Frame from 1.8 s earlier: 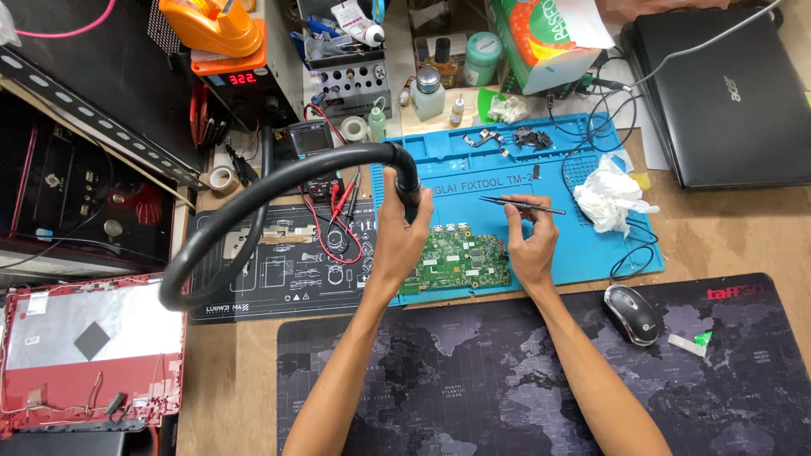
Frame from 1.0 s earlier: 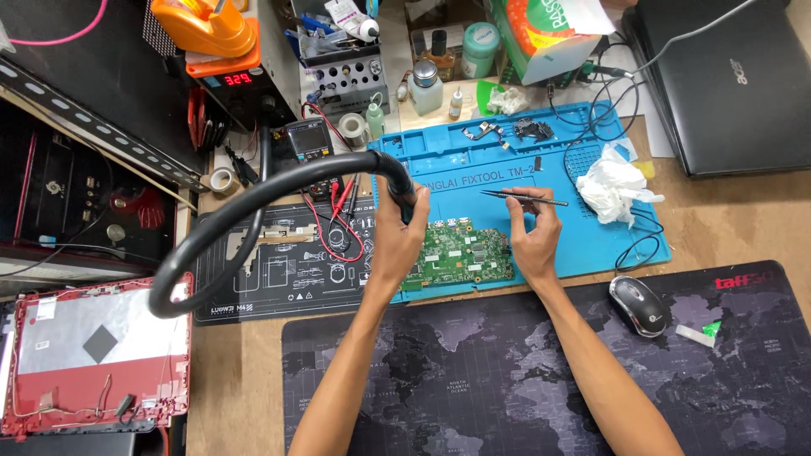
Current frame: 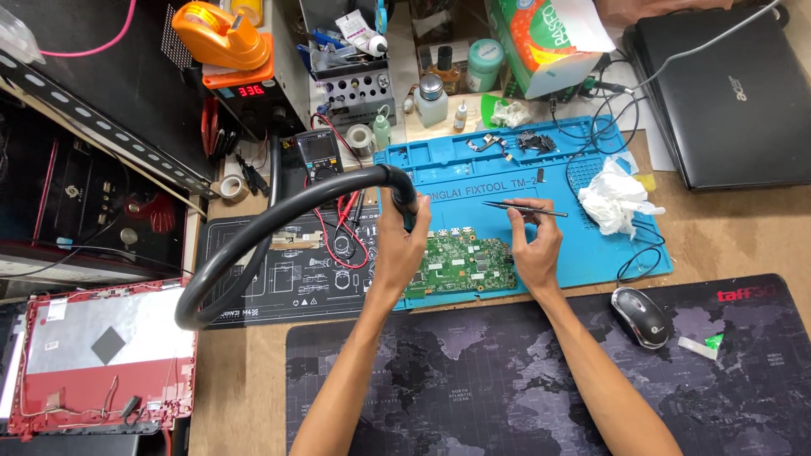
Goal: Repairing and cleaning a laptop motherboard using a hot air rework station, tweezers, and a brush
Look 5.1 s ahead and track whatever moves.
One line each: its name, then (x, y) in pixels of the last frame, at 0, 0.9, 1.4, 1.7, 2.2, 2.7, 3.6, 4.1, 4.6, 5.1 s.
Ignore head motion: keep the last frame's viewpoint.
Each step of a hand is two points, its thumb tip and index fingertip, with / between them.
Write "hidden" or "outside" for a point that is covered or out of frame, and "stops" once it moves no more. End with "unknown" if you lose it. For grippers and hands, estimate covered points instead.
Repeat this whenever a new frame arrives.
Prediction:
left hand: (421, 201)/(405, 163) (427, 202)/(421, 183) (423, 197)/(419, 189) (429, 198)/(415, 168) (418, 201)/(408, 173) (423, 197)/(407, 162) (415, 197)/(397, 164) (415, 194)/(401, 166) (425, 197)/(403, 161) (423, 200)/(409, 170)

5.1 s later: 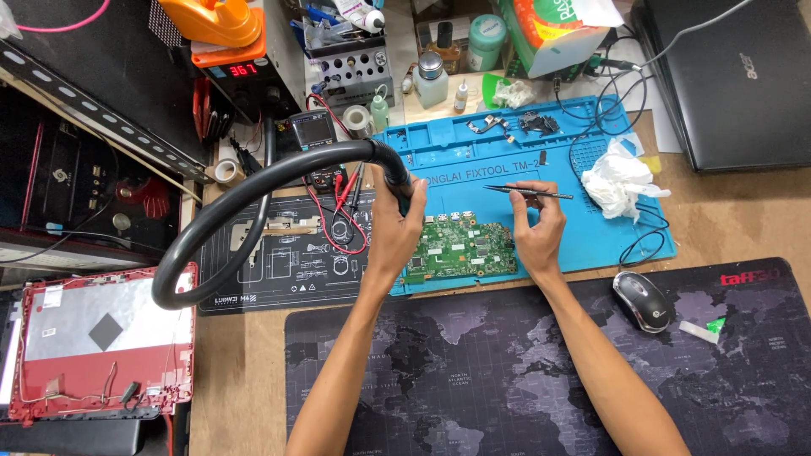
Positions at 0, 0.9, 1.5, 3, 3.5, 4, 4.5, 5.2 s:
black tweezers: (528, 191) (530, 192) (529, 191) (529, 192) (497, 200) (461, 204) (462, 202) (457, 209)
left hand: (421, 183)/(407, 152) (427, 181)/(406, 145) (429, 184)/(420, 162) (424, 179)/(403, 143) (412, 183)/(388, 147) (413, 179)/(392, 141) (416, 179)/(404, 151) (417, 176)/(407, 151)
right hand: (517, 192)/(519, 186) (516, 192)/(518, 187) (517, 191)/(519, 185) (517, 191)/(518, 188) (482, 205)/(481, 197) (450, 211)/(450, 203) (451, 209)/(450, 201) (443, 217)/(442, 211)

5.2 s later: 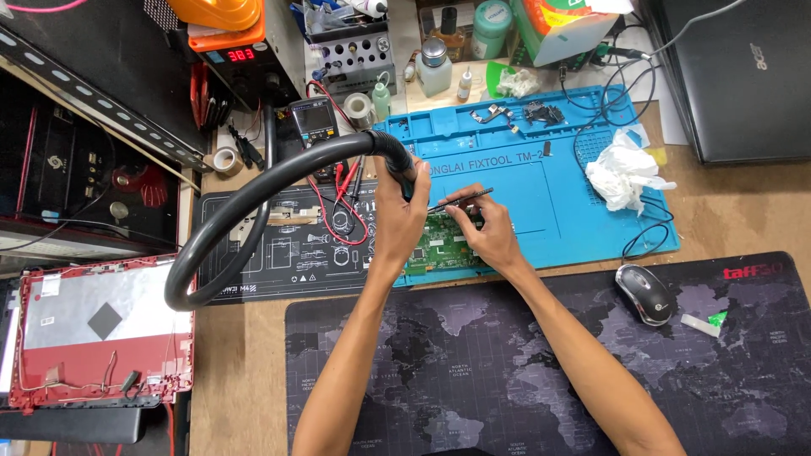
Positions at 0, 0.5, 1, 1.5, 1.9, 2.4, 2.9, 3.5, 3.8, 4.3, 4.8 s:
black tweezers: (460, 200) (459, 201) (471, 189) (477, 191) (478, 192) (478, 193) (469, 195) (463, 200) (461, 201) (464, 198) (471, 194)
left hand: (420, 166)/(410, 140) (417, 176)/(394, 138) (412, 174)/(388, 137) (419, 170)/(409, 145) (426, 175)/(406, 138) (421, 172)/(404, 137) (415, 168)/(395, 131) (421, 170)/(411, 141) (413, 166)/(398, 135) (419, 170)/(412, 148) (423, 173)/(415, 149)
right hand: (446, 208)/(444, 202) (445, 207)/(445, 202) (459, 196)/(458, 190) (467, 197)/(466, 190) (470, 199)/(470, 191) (470, 198)/(467, 190) (456, 205)/(455, 196) (447, 207)/(445, 200) (447, 208)/(444, 201) (451, 206)/(449, 198) (456, 200)/(456, 194)

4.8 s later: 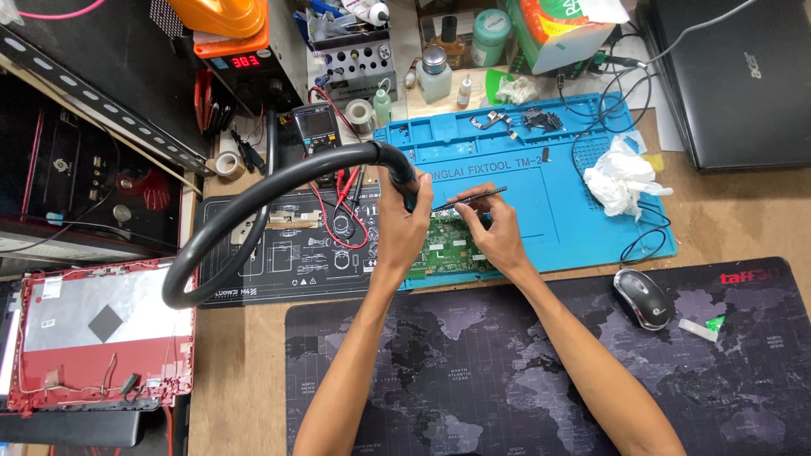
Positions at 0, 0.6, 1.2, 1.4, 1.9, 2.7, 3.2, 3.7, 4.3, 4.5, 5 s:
black tweezers: (470, 199) (461, 204) (460, 205) (466, 200) (519, 131) (507, 132) (484, 192) (462, 207) stops
left hand: (423, 178)/(416, 154) (412, 176)/(399, 146) (412, 171)/(396, 140) (410, 173)/(401, 151) (422, 181)/(413, 157) (415, 177)/(409, 162) (416, 174)/(409, 155) (420, 177)/(411, 152) (412, 177)/(399, 149) (417, 177)/(406, 151) (415, 179)/(395, 144)
right hand: (456, 204)/(455, 198) (449, 211)/(446, 206) (445, 213)/(443, 206) (451, 209)/(447, 203) (511, 135)/(511, 128) (503, 135)/(503, 127) (471, 196)/(468, 190) (448, 215)/(447, 206) stops

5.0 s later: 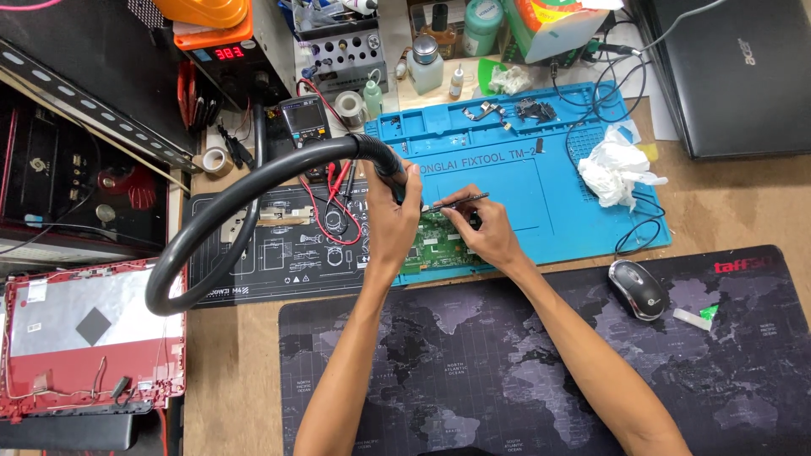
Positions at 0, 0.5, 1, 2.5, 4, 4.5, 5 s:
black tweezers: (455, 203) (454, 203) (454, 203) (498, 125) (458, 200) (455, 202) (465, 194)
left hand: (408, 173)/(386, 137) (398, 169)/(379, 138) (400, 171)/(383, 141) (413, 173)/(404, 157) (410, 176)/(399, 150) stops
right hand: (440, 210)/(438, 203) (441, 210)/(438, 203) (441, 209)/(439, 202) (491, 129)/(490, 123) (445, 210)/(442, 204) (444, 210)/(441, 204) (451, 203)/(448, 198)

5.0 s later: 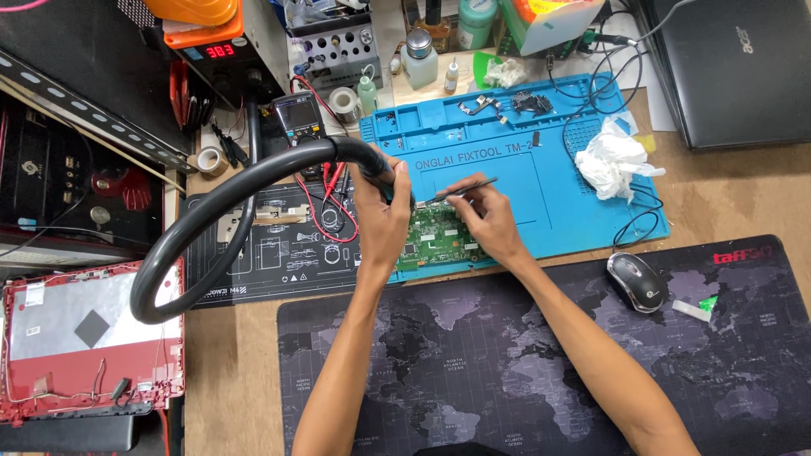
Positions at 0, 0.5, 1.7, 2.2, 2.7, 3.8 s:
black tweezers: (461, 190) (509, 118) (496, 118) (475, 171) (455, 199) (453, 198)
left hand: (399, 167)/(391, 145) (403, 169)/(399, 162) (402, 169)/(393, 152) (404, 165)/(401, 157) (403, 166)/(401, 151) (400, 167)/(386, 138)
right hand: (447, 199)/(444, 194) (502, 122)/(502, 115) (489, 122)/(488, 116) (466, 179)/(462, 173) (442, 210)/(439, 203) (440, 207)/(438, 200)

